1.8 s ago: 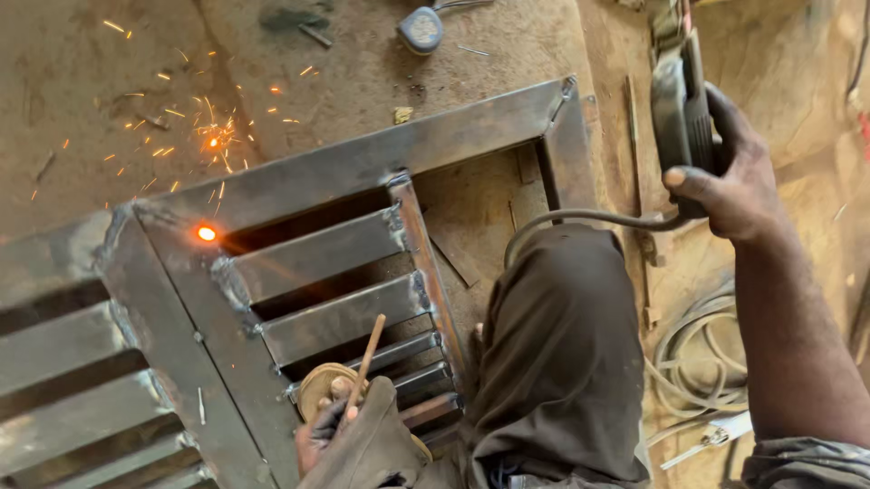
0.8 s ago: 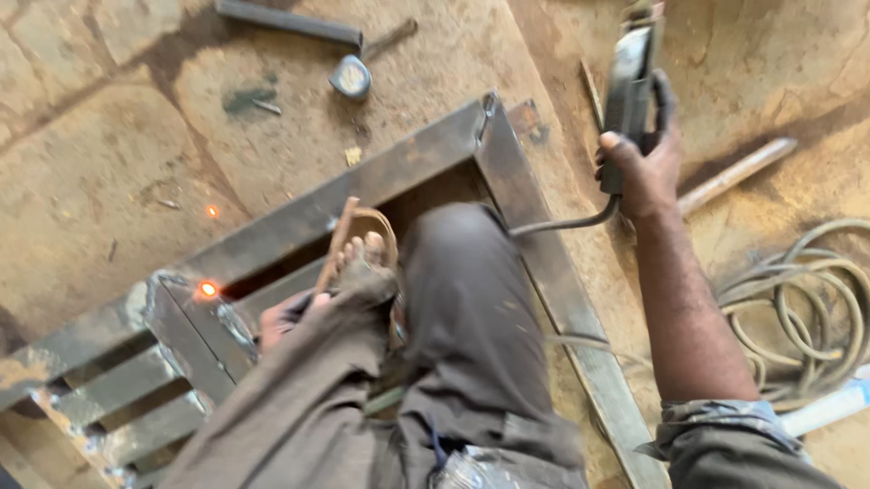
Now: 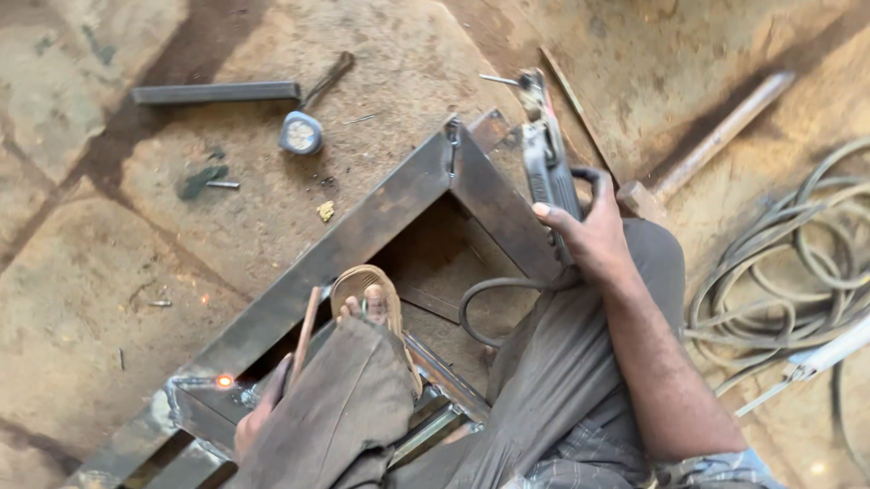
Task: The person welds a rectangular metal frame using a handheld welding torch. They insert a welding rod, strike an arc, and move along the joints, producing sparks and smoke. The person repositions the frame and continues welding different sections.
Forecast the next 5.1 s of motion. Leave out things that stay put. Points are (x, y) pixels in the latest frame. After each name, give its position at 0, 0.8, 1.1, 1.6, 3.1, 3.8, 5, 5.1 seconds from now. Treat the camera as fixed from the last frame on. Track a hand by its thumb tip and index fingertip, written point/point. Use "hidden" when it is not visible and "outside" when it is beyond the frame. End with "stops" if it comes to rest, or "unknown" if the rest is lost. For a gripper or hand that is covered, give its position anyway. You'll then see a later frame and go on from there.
black welding electrode holder: (546, 166) (527, 187) (523, 182) (534, 172) (494, 222) (484, 231) (497, 210) (494, 209)
thin rusty metal strip: (306, 333) (296, 316) (300, 313) (312, 279) (319, 296) stops
left hand: (298, 402)/(286, 360) (282, 365)/(280, 344) (285, 364)/(282, 343) (304, 334)/(300, 310) (323, 341)/(321, 328) stops
right hand: (534, 204)/(572, 161) (535, 234)/(551, 191) (535, 229)/(550, 190) (525, 242)/(538, 194) (469, 281)/(511, 208) (467, 281)/(504, 208) (484, 277)/(534, 222) (481, 279)/(531, 224)

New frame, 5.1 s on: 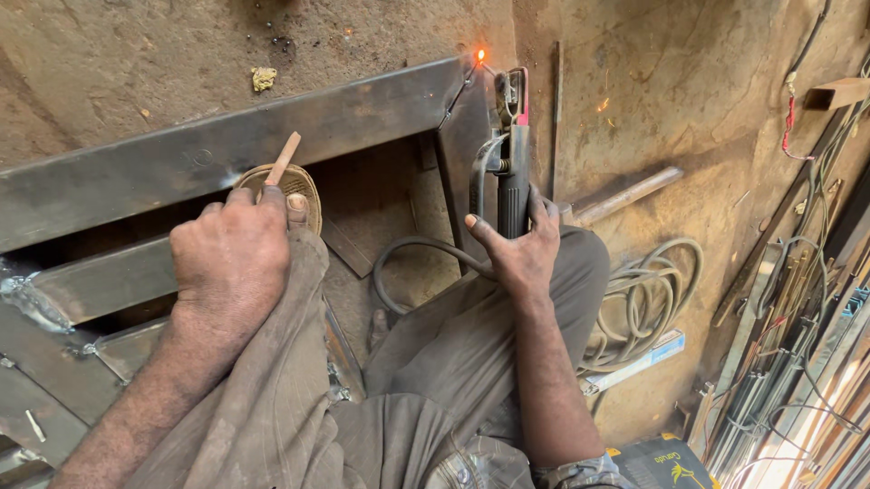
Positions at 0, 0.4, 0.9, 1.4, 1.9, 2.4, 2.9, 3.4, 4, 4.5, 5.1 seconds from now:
black welding electrode holder: (511, 158) (507, 166) (506, 165) (524, 165) (505, 160) (503, 160) (520, 155) (500, 167) (498, 168) (497, 169) (510, 154)
left hand: (273, 213)/(265, 202) (293, 207)/(268, 214) (287, 206)/(270, 207) (276, 212)/(266, 208) (281, 209)/(265, 208) (294, 203)/(270, 215) (285, 206)/(267, 208) (279, 209)/(267, 205) (289, 208)/(271, 215) stops
right hand: (470, 221)/(532, 187) (469, 223)/(517, 184) (467, 221)/(516, 180) (477, 226)/(547, 187) (469, 220)/(524, 192) (469, 221)/(525, 192) (480, 226)/(538, 195) (467, 229)/(520, 199) (468, 229)/(513, 197) (464, 231)/(507, 197) (478, 216)/(531, 187)

